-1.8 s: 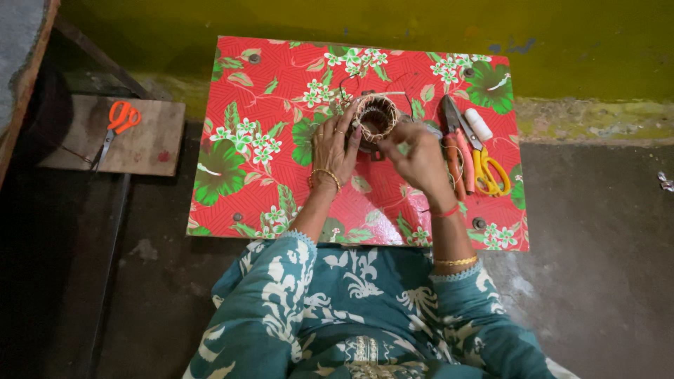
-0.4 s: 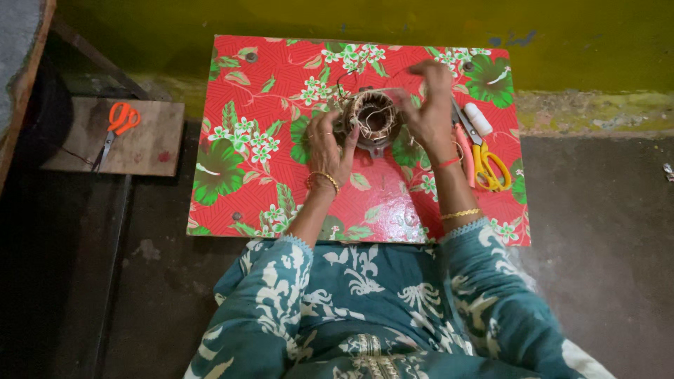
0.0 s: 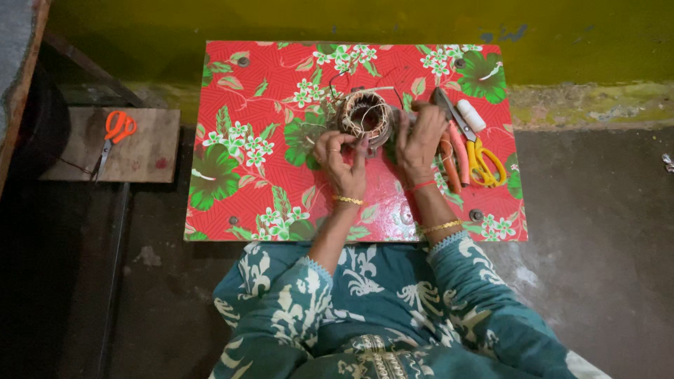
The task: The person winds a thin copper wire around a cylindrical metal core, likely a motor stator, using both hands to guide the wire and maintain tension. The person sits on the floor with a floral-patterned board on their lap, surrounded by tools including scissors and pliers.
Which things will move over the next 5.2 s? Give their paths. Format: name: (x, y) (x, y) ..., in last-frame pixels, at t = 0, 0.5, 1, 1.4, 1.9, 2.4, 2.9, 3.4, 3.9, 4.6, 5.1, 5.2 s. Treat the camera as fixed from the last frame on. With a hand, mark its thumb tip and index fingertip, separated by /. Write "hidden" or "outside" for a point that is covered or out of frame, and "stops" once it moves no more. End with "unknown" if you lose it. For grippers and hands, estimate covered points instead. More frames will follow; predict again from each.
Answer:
thin beige binding cord: (366, 116) (367, 114) (367, 116) (366, 117) (363, 128) (363, 129) (357, 130) (351, 134) stops
left hand: (366, 141)/(351, 142) (361, 129)/(351, 139) (349, 131)/(342, 138) (363, 133)/(351, 141) (349, 131)/(345, 139) (356, 133)/(348, 141) (347, 124)/(344, 133) (336, 115)/(334, 122) (332, 122)/(333, 124) (329, 140)/(330, 133) (320, 133)/(328, 124) (319, 134)/(327, 123)
right hand: (403, 114)/(414, 107) (399, 113)/(408, 107) (399, 113)/(408, 109) (400, 114)/(407, 109) (399, 112)/(406, 111) (399, 113)/(407, 111) (399, 112)/(405, 112) (400, 111)/(405, 112) (403, 111)/(406, 112) (407, 110)/(411, 106) (355, 157)/(360, 147) (353, 156)/(358, 151)

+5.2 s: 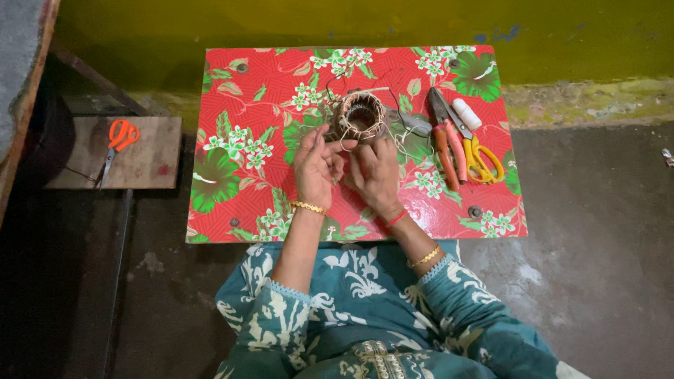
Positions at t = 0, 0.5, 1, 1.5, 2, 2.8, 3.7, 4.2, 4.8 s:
thin beige binding cord: (347, 137) (352, 148) (356, 149) (344, 149) (349, 153) (351, 155) (357, 134) (345, 131) (352, 130)
left hand: (318, 135)/(326, 125) (324, 147)/(335, 142) (302, 145)/(317, 136) (340, 150)/(355, 174) (345, 162)/(348, 184) (343, 166)/(333, 192) (363, 134)/(353, 126) (362, 154)/(337, 113) (363, 149)/(351, 100)
right hand: (352, 157)/(357, 152) (357, 162)/(357, 160) (352, 166)/(357, 163) (345, 182)/(346, 182) (357, 153)/(355, 146) (380, 155)/(382, 152) (394, 136)/(396, 137) (356, 139)/(360, 128) (353, 140)/(361, 126)

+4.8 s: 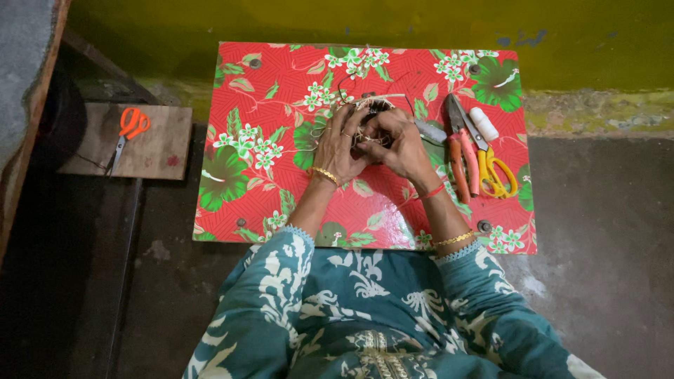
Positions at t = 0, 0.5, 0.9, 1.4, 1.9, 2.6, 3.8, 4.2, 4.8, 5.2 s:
thin beige binding cord: (362, 138) (359, 133) (358, 132) (359, 129) (362, 125) (385, 126) (465, 159) (399, 143) (377, 124) (374, 124)
left hand: (373, 156)/(363, 106) (374, 153)/(363, 106) (373, 151)/(363, 106) (375, 153)/(362, 105) (382, 156)/(360, 103) (380, 155)/(359, 103) (382, 154)/(361, 103) (383, 154)/(357, 101) (359, 139)/(346, 137) (363, 135)/(350, 138)
right hand: (363, 148)/(372, 134) (363, 143)/(372, 132) (363, 143)/(371, 136) (362, 138)/(372, 135) (364, 134)/(370, 110) (416, 99)/(415, 100) (657, 133)/(654, 99) (403, 141)/(420, 123) (406, 96)/(416, 91) (402, 131)/(416, 116)

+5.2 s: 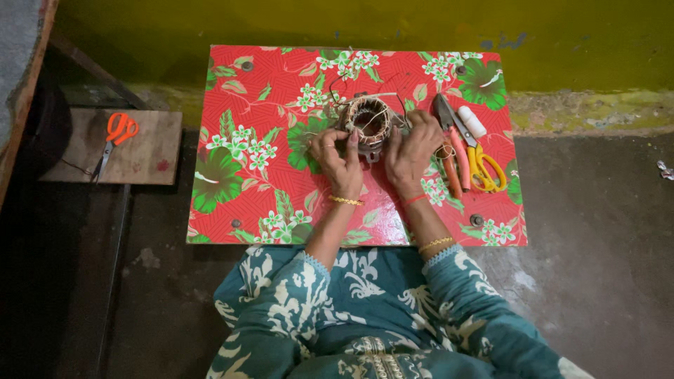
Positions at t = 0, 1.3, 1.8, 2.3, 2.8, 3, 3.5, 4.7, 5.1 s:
thin beige binding cord: (368, 122) (366, 126) (363, 129) (354, 128) (344, 137) (336, 147) (351, 135) (315, 147) (342, 141)
left hand: (357, 133)/(344, 136) (343, 131)/(339, 138) (352, 136)/(345, 142) (335, 132)/(336, 142) (329, 140)/(331, 149) (312, 148)/(315, 154) (354, 147)/(346, 141) (277, 150)/(270, 153) (348, 149)/(341, 147)

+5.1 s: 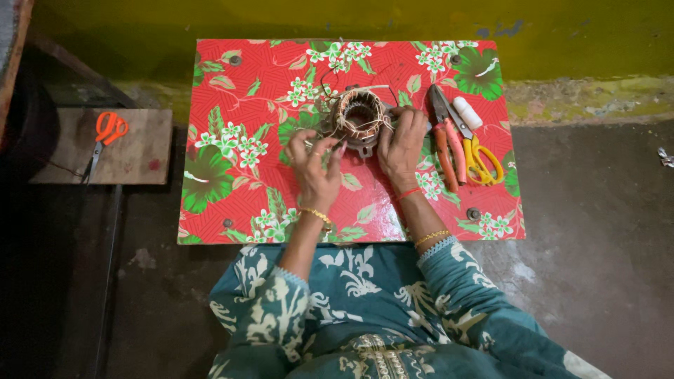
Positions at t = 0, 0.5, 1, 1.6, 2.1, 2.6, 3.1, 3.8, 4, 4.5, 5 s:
thin beige binding cord: (334, 136) (339, 131) (332, 136) (312, 144) (338, 129) (339, 130) (320, 142) (277, 149) (254, 156) (319, 134) (333, 120)
left hand: (340, 144)/(333, 142) (344, 140)/(336, 138) (322, 141)/(318, 145) (274, 148)/(261, 149) (348, 142)/(338, 138) (344, 136)/(337, 138) (308, 154)/(302, 153) (163, 170)/(175, 174) (123, 177)/(126, 179) (323, 139)/(309, 112) (335, 132)/(335, 128)
right hand: (387, 122)/(395, 110) (388, 121)/(395, 111) (389, 123)/(395, 112) (390, 125)/(394, 112) (389, 124)/(395, 112) (389, 125)/(395, 112) (388, 123)/(395, 113) (387, 118)/(395, 113) (387, 117)/(395, 114) (389, 118)/(396, 113) (398, 111)/(406, 100)

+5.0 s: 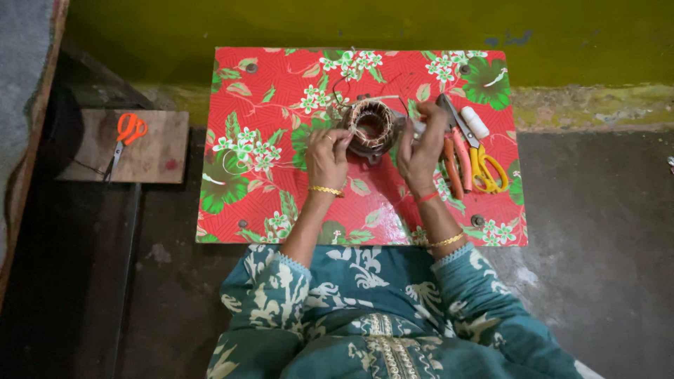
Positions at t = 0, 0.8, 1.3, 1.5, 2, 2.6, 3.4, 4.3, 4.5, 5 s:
left hand: (346, 140)/(346, 135) (373, 158)/(346, 109) (371, 158)/(343, 112) (372, 158)/(344, 110) (373, 158)/(344, 110) (375, 158)/(341, 109) (373, 157)/(336, 110) stops
right hand: (407, 121)/(415, 112) (361, 135)/(367, 104) (360, 137)/(361, 111) (362, 137)/(362, 121) (366, 131)/(362, 123) (373, 111)/(379, 88) (365, 119)/(363, 96) (429, 82)/(439, 67) (377, 117)/(377, 102) (372, 120)/(369, 115)

